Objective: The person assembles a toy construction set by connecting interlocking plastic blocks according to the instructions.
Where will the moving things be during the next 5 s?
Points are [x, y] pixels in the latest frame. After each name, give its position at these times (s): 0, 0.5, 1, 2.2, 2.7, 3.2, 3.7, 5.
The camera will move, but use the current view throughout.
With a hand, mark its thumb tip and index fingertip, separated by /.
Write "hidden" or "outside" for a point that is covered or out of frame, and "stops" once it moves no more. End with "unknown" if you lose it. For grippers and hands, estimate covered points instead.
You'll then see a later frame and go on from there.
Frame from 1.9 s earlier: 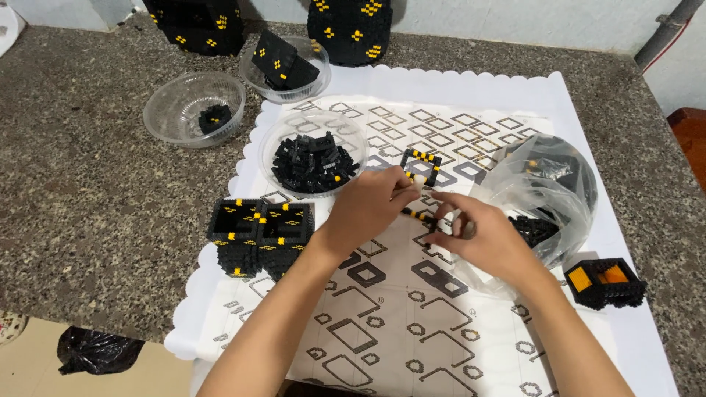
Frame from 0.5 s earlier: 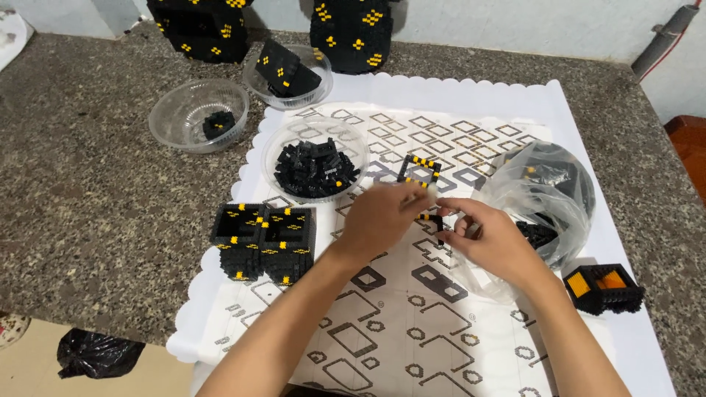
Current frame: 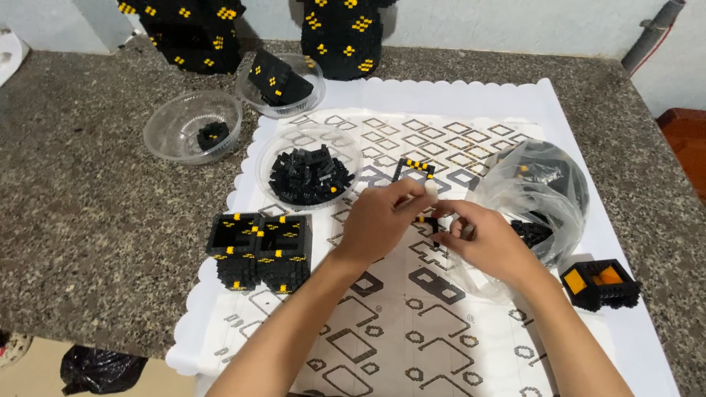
partial black and yellow brick frame: [428, 222] [435, 229] [426, 221] [424, 219] [425, 218] [425, 221] [427, 219] [434, 193]
small white plastic tool: [430, 187] [445, 203] [442, 215] hidden [411, 197] [414, 200] [417, 196] hidden
left hand: [430, 196]/[424, 202] [445, 202]/[440, 210] [438, 222]/[435, 226] [405, 196]/[404, 198] [407, 198]/[403, 209] [415, 206]/[407, 216] [417, 204]/[413, 209] [411, 189]/[415, 181]
right hand: [437, 237]/[433, 209] [438, 249]/[436, 214] [437, 248]/[436, 208] [440, 249]/[437, 213] [441, 250]/[437, 216] [438, 251]/[435, 214] [442, 249]/[439, 215] [456, 234]/[447, 184]

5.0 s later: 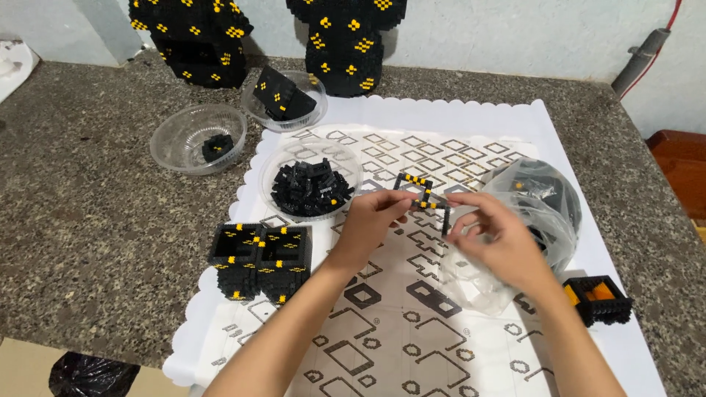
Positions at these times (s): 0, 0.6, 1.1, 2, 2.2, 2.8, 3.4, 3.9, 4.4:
partial black and yellow brick frame: [432, 206] [430, 207] [435, 214] [436, 210] [440, 217] [421, 252] [440, 256] [431, 254] [428, 255]
left hand: [410, 202]/[414, 195] [405, 203]/[415, 197] [410, 206]/[420, 203] [410, 203]/[416, 197] [418, 210]/[427, 203] [427, 229]/[430, 217] [422, 257]/[428, 242] [415, 224]/[422, 218] [430, 232]/[434, 225]
right hand: [454, 246]/[445, 198] [520, 214]/[513, 215] [499, 241]/[489, 234] [474, 225]/[461, 220] [462, 213]/[452, 216] [434, 240]/[433, 224] [447, 241]/[446, 211] [437, 245]/[437, 216] [429, 245]/[433, 213]

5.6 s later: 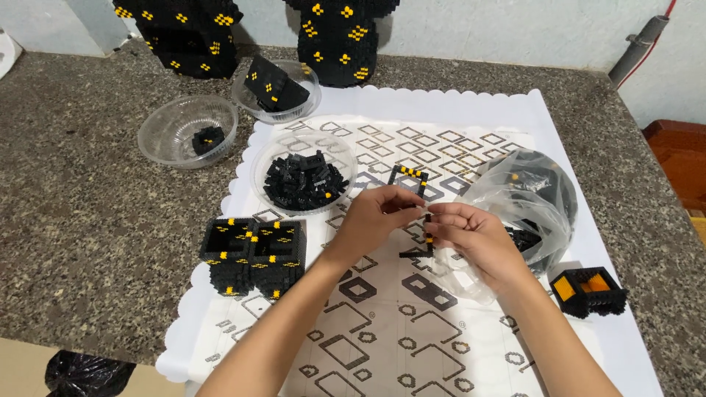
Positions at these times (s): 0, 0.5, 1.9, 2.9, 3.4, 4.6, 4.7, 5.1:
partial black and yellow brick frame: [428, 239] [429, 238] [427, 236] [426, 237] [423, 241] [419, 222] stops
small white plastic tool: hidden hidden hidden hidden hidden [408, 198] [410, 195] [417, 209]
left hand: [421, 214]/[421, 201] [419, 211]/[426, 197] [422, 215]/[424, 206] [424, 220]/[427, 214] [394, 213]/[392, 205] [401, 203]/[401, 199] [403, 199]/[404, 199] [405, 216]/[403, 212]
right hand: [432, 232]/[432, 209] [433, 230]/[432, 211] [428, 231]/[430, 211] [429, 232]/[432, 213] [418, 229]/[412, 213] [430, 252]/[425, 213] stops

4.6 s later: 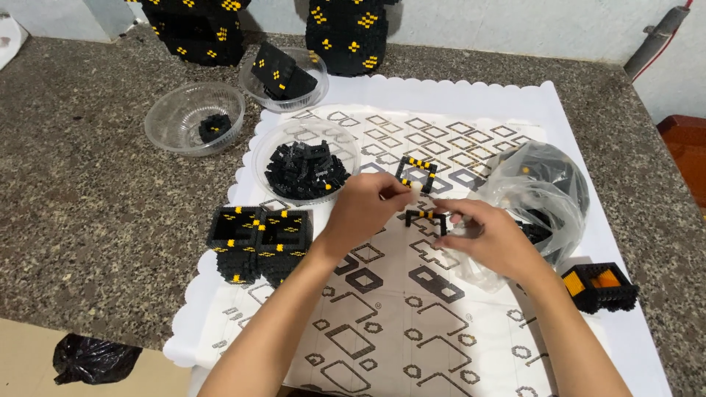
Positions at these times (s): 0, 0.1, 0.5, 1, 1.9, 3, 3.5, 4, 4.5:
small white plastic tool: [416, 190] [419, 187] [425, 202] [416, 197] [415, 196] [427, 180] [432, 201] [423, 186] [420, 179]
left hand: [409, 195]/[409, 191] [412, 192]/[412, 192] [413, 208]/[411, 204] [410, 201]/[411, 198] [411, 198]/[408, 202] [424, 190]/[425, 192] [426, 206]/[427, 203] [421, 191]/[420, 190] [418, 187]/[416, 187]

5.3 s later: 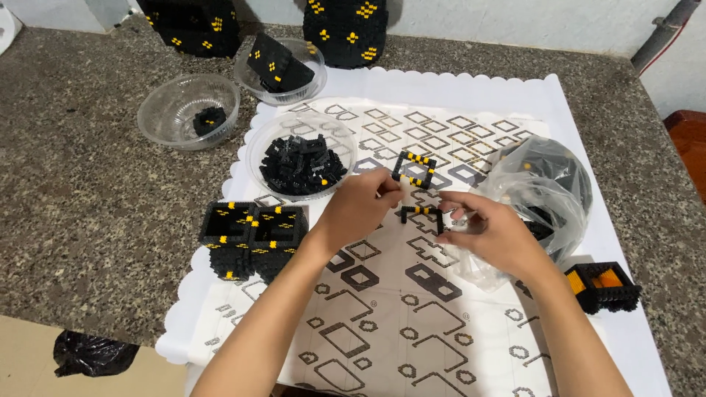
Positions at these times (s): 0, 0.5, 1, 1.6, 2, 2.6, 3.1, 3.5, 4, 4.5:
partial black and yellow brick frame: [422, 211] [422, 211] [424, 209] [424, 209] [429, 205] [438, 186] [441, 184] [433, 164] [436, 168] [443, 167]
left hand: [397, 193]/[397, 196] [401, 198]/[399, 199] [401, 200]/[402, 199] [401, 200]/[398, 197] [389, 196]/[390, 188] [416, 187]/[415, 181] [421, 185]/[420, 172] [406, 169]/[410, 157] [409, 173]/[415, 162] [413, 173]/[424, 166]
right hand: [441, 242]/[439, 200] [439, 244]/[438, 202] [442, 242]/[440, 197] [443, 242]/[439, 198] [448, 237]/[441, 193] [454, 221]/[457, 177] [458, 220]/[462, 173] [523, 190]/[519, 205] [529, 226]/[504, 210] [508, 197]/[493, 188]

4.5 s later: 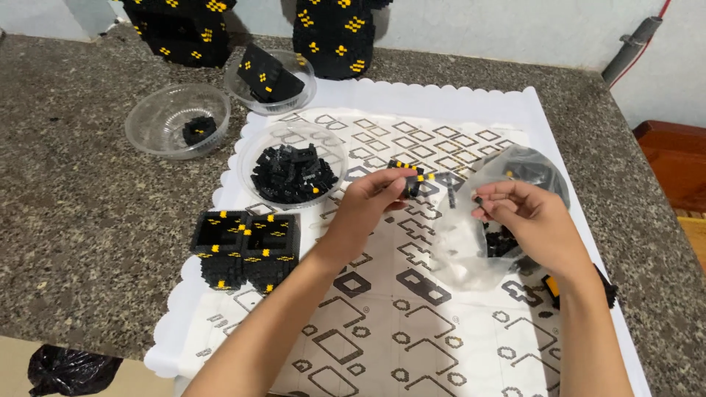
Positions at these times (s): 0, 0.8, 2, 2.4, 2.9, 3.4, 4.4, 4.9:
small black brick: [478, 201] [427, 210] [427, 205] [430, 203] [431, 201] [432, 201] [434, 201] hidden
left hand: [402, 182]/[413, 176] [411, 188]/[416, 176] [423, 199]/[424, 178] [424, 199]/[421, 178] [424, 199]/[419, 177] [427, 200]/[422, 179] [428, 201]/[425, 183] [413, 200]/[414, 184]
right hand: [493, 205]/[479, 196] [426, 226]/[439, 187] [433, 217]/[447, 180] [436, 214]/[446, 182] [434, 213]/[442, 179] [436, 212]/[447, 177] [433, 215]/[446, 183] [446, 193]/[444, 182]

